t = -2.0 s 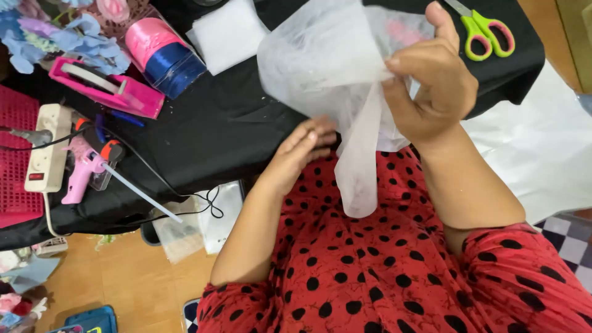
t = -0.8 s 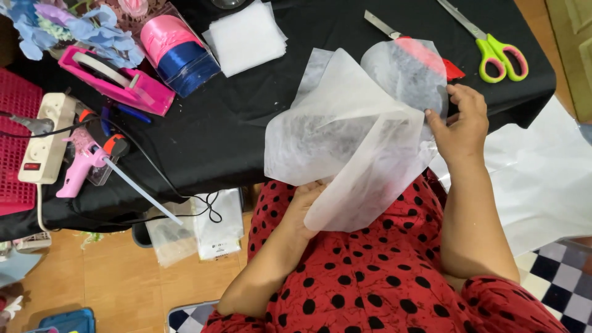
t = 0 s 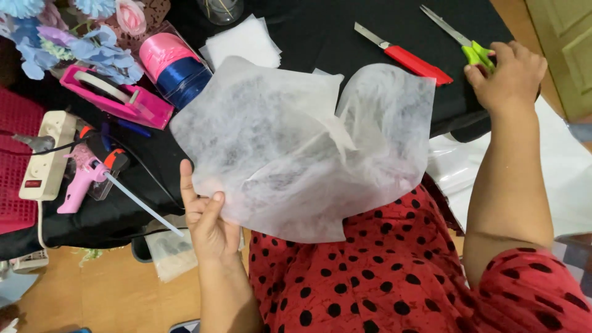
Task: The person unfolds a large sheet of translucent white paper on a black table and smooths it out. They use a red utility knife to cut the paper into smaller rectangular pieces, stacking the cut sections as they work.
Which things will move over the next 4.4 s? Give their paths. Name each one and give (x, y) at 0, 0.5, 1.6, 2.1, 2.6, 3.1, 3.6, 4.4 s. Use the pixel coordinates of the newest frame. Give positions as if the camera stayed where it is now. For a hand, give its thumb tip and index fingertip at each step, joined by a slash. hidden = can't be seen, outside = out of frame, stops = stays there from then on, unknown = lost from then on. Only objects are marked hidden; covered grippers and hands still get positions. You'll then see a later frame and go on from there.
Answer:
large translucent white paper sheet: (305, 148) (285, 166) (292, 115) (326, 75) (324, 93) (324, 129) (324, 131) (317, 149)
green and pink scissors: (473, 51) (471, 44) (469, 73) stops
left hand: (219, 194)/(184, 163) (174, 199)/(134, 182) (161, 82)/(125, 52) (165, 24)/(145, 7) (196, 82)/(179, 53) (204, 113)/(198, 99) (220, 128)/(214, 114) (198, 124)/(192, 124)
right hand: (468, 68)/(490, 48) (458, 45)/(471, 30) unknown

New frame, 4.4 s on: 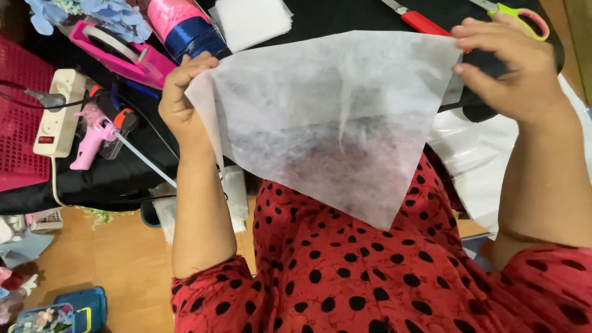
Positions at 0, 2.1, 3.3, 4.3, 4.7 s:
large translucent white paper sheet: (333, 111) (368, 136) (354, 100) (337, 76) (335, 74)
left hand: (211, 76)/(204, 75) (246, 79)/(251, 72) (247, 68)/(248, 64) (208, 44)/(205, 73) (208, 40)/(209, 66)
right hand: (456, 69)/(463, 48) (477, 25)/outside (465, 15)/(496, 14) unknown

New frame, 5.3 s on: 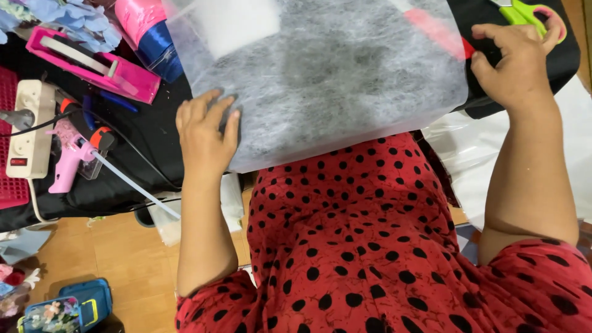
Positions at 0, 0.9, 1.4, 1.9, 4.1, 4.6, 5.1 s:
large translucent white paper sheet: (328, 65) (326, 72) (330, 78) (331, 83) (308, 119) (335, 87) (385, 63)
left hand: (237, 112)/(233, 100) (220, 129)/(220, 116) (223, 130)/(222, 124) (186, 121)/(183, 126) (96, 163)/(79, 166) (72, 44)/(34, 23) outside
right hand: (479, 55)/(472, 35) (473, 43)/(474, 37) (439, 54)/(441, 47) (485, 14)/(485, 13) (515, 42)/(519, 43) unknown

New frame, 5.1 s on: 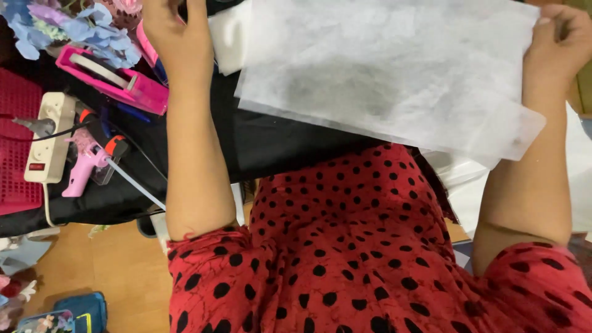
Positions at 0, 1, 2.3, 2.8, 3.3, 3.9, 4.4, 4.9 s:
large translucent white paper sheet: (384, 69) (403, 69) (403, 67) (400, 72) (386, 63) (395, 54) (393, 69) (391, 82)
left hand: outside (316, 95)/(295, 73) (343, 108)/(325, 84) (343, 108)/(326, 82) (342, 109)/(324, 82) (339, 125)/(310, 93) (370, 148)/(355, 140) (365, 141)/(365, 129)
right hand: (549, 22)/(547, 12) (387, 110)/(381, 75) (401, 117)/(392, 83) (437, 25)/(446, 11) (420, 31)/(439, 10) (446, 5)/outside (430, 22)/(424, 10) (428, 41)/(433, 39)

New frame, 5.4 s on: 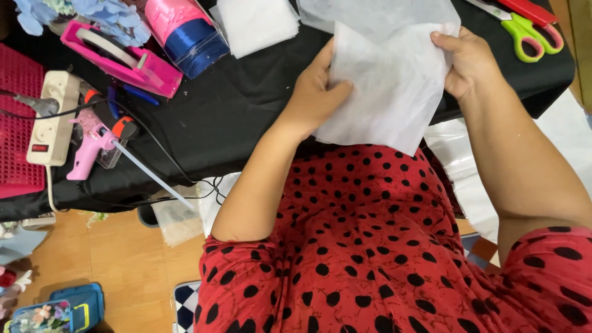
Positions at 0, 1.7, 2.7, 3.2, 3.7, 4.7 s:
large translucent white paper sheet: (384, 60) (373, 74) (362, 60) (365, 63) (367, 78) (367, 78)
left hand: (349, 85)/(346, 32) (309, 138)/(298, 111) (308, 114)/(288, 93) (297, 112)/(292, 98) (303, 121)/(296, 107) (351, 68)/(332, 37)

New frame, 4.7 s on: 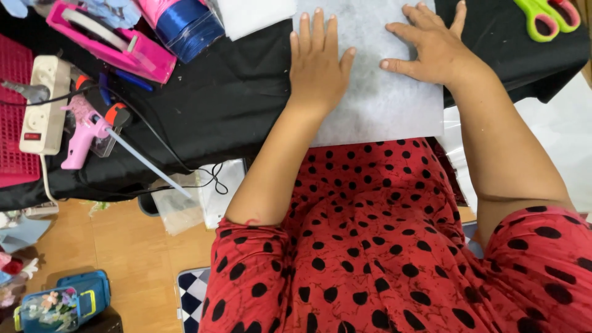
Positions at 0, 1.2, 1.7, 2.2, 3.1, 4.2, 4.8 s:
red utility knife: (564, 4) hidden (483, 170) (444, 190) (445, 161) (460, 159) (477, 171)

